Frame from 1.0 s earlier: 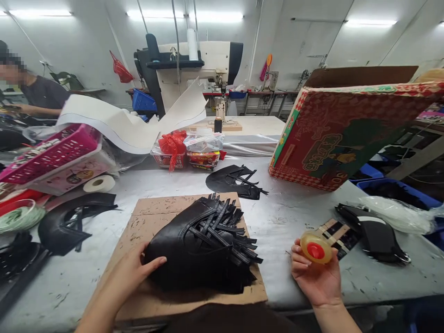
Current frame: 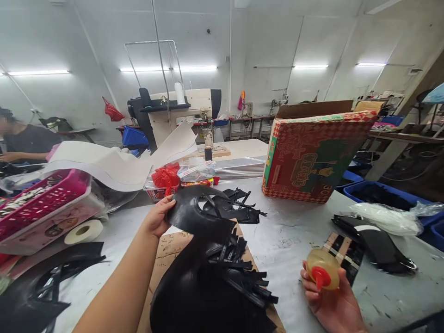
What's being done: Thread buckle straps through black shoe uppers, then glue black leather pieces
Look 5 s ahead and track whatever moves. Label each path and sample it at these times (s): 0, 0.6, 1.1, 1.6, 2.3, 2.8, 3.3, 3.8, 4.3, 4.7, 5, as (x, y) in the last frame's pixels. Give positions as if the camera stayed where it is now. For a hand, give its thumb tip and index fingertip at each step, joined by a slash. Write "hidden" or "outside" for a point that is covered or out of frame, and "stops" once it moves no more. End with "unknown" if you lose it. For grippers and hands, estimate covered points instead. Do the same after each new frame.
glue bottle with red nozzle: (323, 269) (321, 267) (331, 272) (350, 283) (334, 278) (330, 273) (323, 278) (320, 277) (320, 279) (324, 290) (312, 250)
black strapped shoe upper: (200, 211) (223, 203) stops
black strapped shoe upper: (205, 287) (205, 287) (205, 287) (209, 279) stops
left hand: (181, 201)/(181, 195) (192, 207)/(190, 206) (234, 318)/(237, 295) (237, 295)/(239, 292) (210, 244)/(211, 244) (243, 298)/(245, 285) (249, 283)/(248, 280) (250, 284)/(249, 281) (248, 283)/(246, 279) (248, 281)/(247, 278) (235, 276)/(238, 265)
right hand: (336, 271)/(306, 262) (334, 268)/(305, 260) (350, 273)/(318, 265) (379, 290)/(335, 275) (356, 283)/(322, 272) (345, 285)/(322, 265) (314, 293)/(313, 269) (313, 290)/(306, 267) (319, 295)/(308, 273) (328, 310)/(310, 279) (324, 256)/(301, 243)

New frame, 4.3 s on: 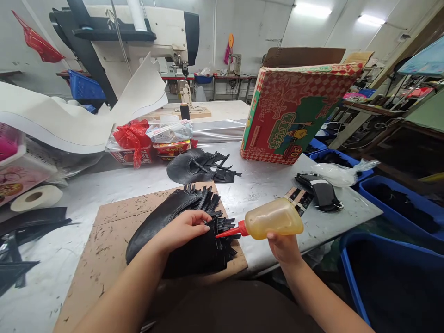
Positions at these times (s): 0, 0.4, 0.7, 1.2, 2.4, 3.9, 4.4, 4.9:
glue bottle with red nozzle: (271, 220) (272, 227) (268, 199) (207, 172) (202, 168) (209, 170) (268, 192) (280, 210)
black strapped shoe upper: (176, 230) (176, 230) (176, 230) (182, 237) (177, 237) (177, 237) (175, 241) (165, 242)
left hand: (211, 230)/(212, 228) (212, 228)/(212, 226) (199, 226)/(204, 218) (181, 211)/(179, 204) (181, 212)/(175, 210) (180, 211)/(174, 210) (143, 234)/(133, 227) (116, 238)/(112, 232)
right hand: (267, 231)/(263, 217) (272, 239)/(263, 222) (276, 203)/(261, 195) (216, 168)/(204, 171) (200, 167)/(201, 163) (208, 169)/(205, 169) (278, 190)/(261, 191) (294, 211)/(275, 206)

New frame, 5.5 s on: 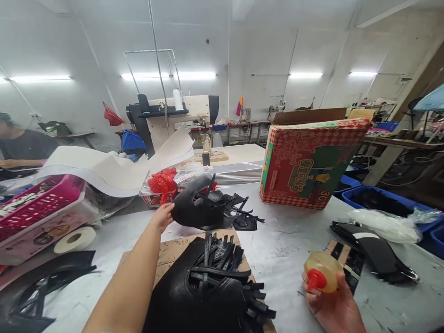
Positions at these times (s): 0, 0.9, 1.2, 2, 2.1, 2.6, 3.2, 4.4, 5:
glue bottle with red nozzle: (323, 272) (332, 273) (327, 268) (317, 267) (316, 267) (318, 272) (314, 277) (235, 225) (239, 227)
black strapped shoe upper: (198, 203) (202, 211) stops
black strapped shoe upper: (198, 290) (200, 298) (201, 294) (203, 291) (203, 291) (203, 291) (203, 291) (204, 302) (204, 303)
left hand: (180, 202)/(176, 205) (223, 312)/(229, 292) (229, 301)/(235, 295) (239, 283)/(238, 291) (240, 284)/(238, 290) (240, 284)/(237, 291) (235, 285)/(235, 289) (199, 260)/(207, 244) (200, 259)/(204, 242)
right hand: (337, 274)/(312, 264) (353, 279)/(324, 260) (345, 277)/(320, 253) (313, 283)/(307, 261) (312, 282)/(305, 261) (318, 288)/(306, 263) (323, 294)/(305, 261) (242, 221)/(231, 222) (249, 222)/(235, 225)

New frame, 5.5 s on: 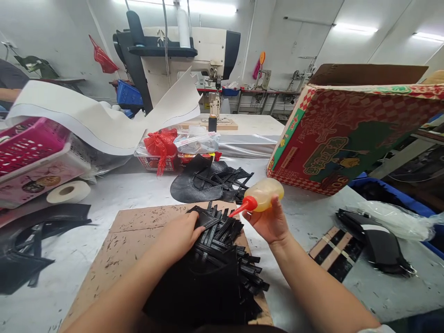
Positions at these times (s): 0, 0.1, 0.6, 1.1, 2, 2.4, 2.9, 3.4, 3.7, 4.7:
glue bottle with red nozzle: (262, 195) (259, 189) (240, 182) (240, 182) (245, 187) (248, 187) (309, 234) (318, 254) (317, 254) (311, 249)
black strapped shoe upper: (196, 270) (196, 268) (194, 263) (194, 263) (194, 263) (194, 263) (190, 268) (192, 273) (189, 275) (184, 185)
left hand: (201, 227)/(199, 225) (201, 228)/(199, 217) (201, 227)/(210, 214) (203, 227)/(210, 215) (204, 224)/(210, 211) (204, 223)/(209, 211) (158, 255)/(151, 243) (148, 273)/(139, 273) (136, 254)/(136, 251) (196, 231)/(197, 225)
right hand: (274, 194)/(256, 189) (267, 191)/(254, 185) (239, 187)/(236, 180) (239, 186)/(236, 177) (245, 190)/(239, 182) (250, 190)/(244, 182) (324, 236)/(298, 229) (339, 262)/(312, 243) (336, 260)/(309, 241) (325, 254)/(304, 241)

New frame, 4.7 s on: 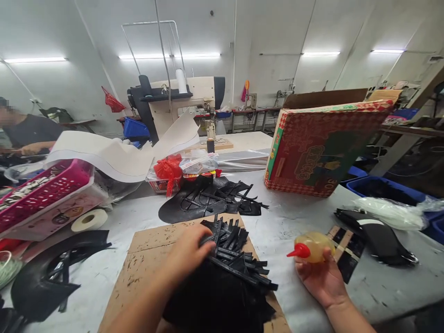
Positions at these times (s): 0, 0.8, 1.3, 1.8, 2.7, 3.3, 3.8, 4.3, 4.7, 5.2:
glue bottle with red nozzle: (314, 247) (330, 255) (327, 254) (315, 259) (315, 262) (294, 226) (233, 202) (235, 208) (237, 209) (241, 198)
black strapped shoe upper: (212, 282) (209, 271) (212, 270) (211, 270) (211, 270) (211, 270) (209, 276) stops
left hand: (208, 240)/(209, 235) (237, 295)/(232, 277) (237, 280)/(236, 280) (240, 269)/(240, 268) (239, 268)/(238, 268) (221, 260)/(224, 256) (207, 242)/(205, 229) (202, 238)/(204, 236) (202, 237)/(204, 237) (208, 242)/(207, 231)
right hand: (325, 250)/(307, 241) (348, 259)/(322, 246) (347, 263)/(322, 242) (306, 274)/(304, 252) (310, 279)/(310, 256) (302, 231)/(286, 220) (242, 199)/(228, 203) (241, 206)/(231, 205) (243, 205)/(231, 206) (241, 200)/(239, 194)

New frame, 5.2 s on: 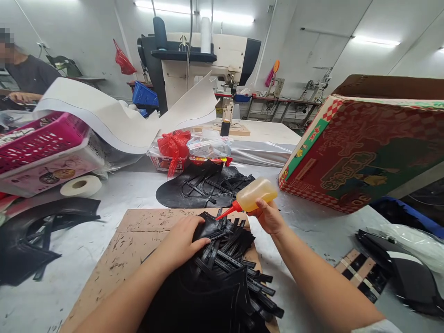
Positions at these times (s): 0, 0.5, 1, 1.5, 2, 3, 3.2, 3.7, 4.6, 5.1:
glue bottle with red nozzle: (255, 196) (243, 194) (246, 195) (248, 199) (251, 201) (317, 267) (316, 269) (306, 263) (364, 298) (329, 287)
black strapped shoe upper: (201, 278) (201, 278) (201, 278) (201, 278) (201, 278) (190, 290) (184, 272) (170, 196) (177, 198) (177, 198)
left hand: (205, 237)/(205, 224) (208, 244)/(206, 230) (208, 244)/(206, 229) (208, 243)/(205, 228) (207, 242)/(204, 227) (146, 271)/(141, 258) (138, 235)/(134, 224) (143, 182)/(144, 184) (234, 282)/(229, 286) (235, 276)/(230, 285)
right hand: (255, 199)/(252, 191) (242, 195)/(241, 189) (244, 197)/(243, 189) (248, 202)/(244, 195) (251, 205)/(246, 196) (338, 276)/(303, 261) (337, 276)/(301, 260) (323, 267)/(296, 254) (365, 324)/(358, 279) (319, 303)/(324, 270)

